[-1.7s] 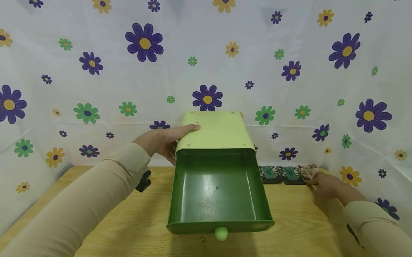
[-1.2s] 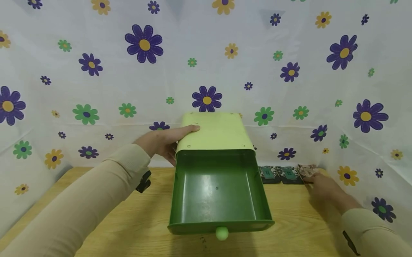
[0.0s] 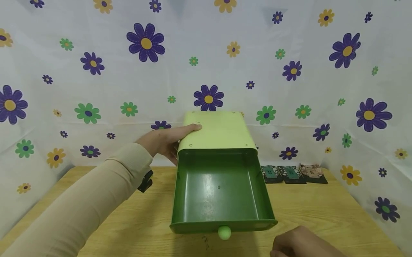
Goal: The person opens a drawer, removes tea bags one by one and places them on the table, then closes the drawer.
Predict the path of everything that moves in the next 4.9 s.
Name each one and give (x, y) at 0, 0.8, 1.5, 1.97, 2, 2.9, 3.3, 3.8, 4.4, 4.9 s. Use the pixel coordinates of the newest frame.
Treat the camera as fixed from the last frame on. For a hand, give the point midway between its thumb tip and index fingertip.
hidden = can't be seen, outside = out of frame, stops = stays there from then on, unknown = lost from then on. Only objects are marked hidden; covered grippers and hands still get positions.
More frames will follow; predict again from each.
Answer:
green plastic drawer with round knob: (221, 195) (222, 195) (224, 185) (222, 180) (222, 180) (218, 167) (217, 156) stops
left hand: (191, 137) (190, 137) (191, 137) (191, 138) (191, 138) (191, 137) (190, 134) (176, 140) (182, 164) (182, 164)
right hand: (262, 250) (216, 234) (217, 206) (214, 197) (213, 196) (208, 175) (207, 166) (211, 176) (208, 182) (207, 184)

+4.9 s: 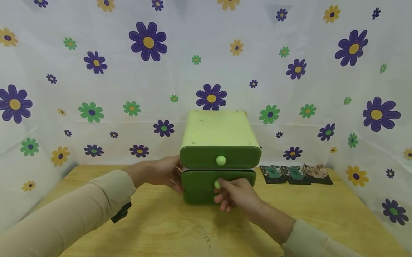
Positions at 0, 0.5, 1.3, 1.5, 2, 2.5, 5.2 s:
green plastic drawer with round knob: (216, 181) (218, 185) (218, 190) (219, 192) (221, 199) (222, 205) hidden
right hand: (209, 183) (209, 189) (210, 200) (211, 203) (212, 214) (214, 227) unknown

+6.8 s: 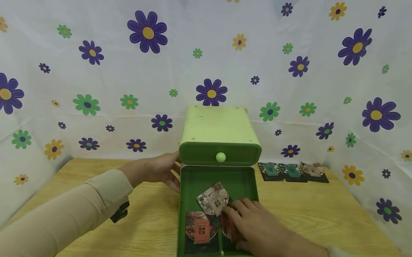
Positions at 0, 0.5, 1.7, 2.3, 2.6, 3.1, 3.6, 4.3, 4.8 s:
bright red and black tea bag: (227, 228) (223, 227) (228, 214) (257, 194) (279, 176) (287, 198) (281, 205) (275, 193) (279, 193)
right hand: (219, 221) (211, 220) (217, 203) (243, 178) (270, 158) (268, 181) (264, 194) (262, 195) (263, 181)

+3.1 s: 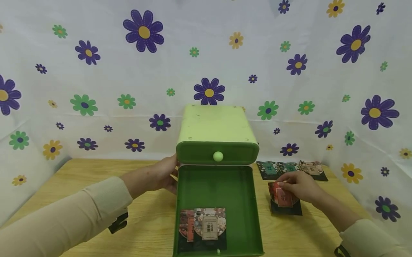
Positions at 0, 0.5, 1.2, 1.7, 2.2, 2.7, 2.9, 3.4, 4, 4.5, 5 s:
bright red and black tea bag: (284, 198) (278, 204) (272, 192) (277, 193) stops
beige and black tea bag: (210, 228) (210, 228) (210, 228) (210, 228) (210, 228) (210, 230) (209, 231) (247, 190) (297, 172) (309, 193) (304, 192)
right hand: (267, 180) (262, 193) (260, 194) (261, 180) (222, 200) (208, 214) (210, 217) (253, 183) (297, 165) (296, 174) (294, 173)

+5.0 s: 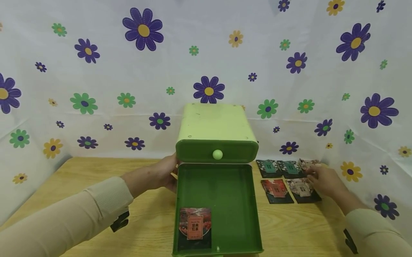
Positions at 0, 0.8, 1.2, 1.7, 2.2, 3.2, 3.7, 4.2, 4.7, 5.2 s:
dark red and black tea bag: (195, 228) (195, 228) (195, 228) (192, 227) (198, 227) (301, 167) (337, 178) (329, 183) (322, 189) (321, 187)
right hand: (293, 172) (269, 161) (210, 192) (184, 214) (191, 213) (299, 162) (337, 170) unknown

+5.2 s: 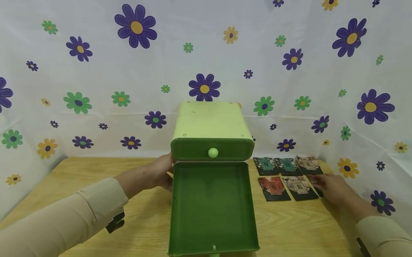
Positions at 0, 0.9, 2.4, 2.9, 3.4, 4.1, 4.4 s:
green plastic drawer with round knob: (213, 208) (213, 208) (213, 208) (213, 207) (212, 205) (212, 198) (213, 194)

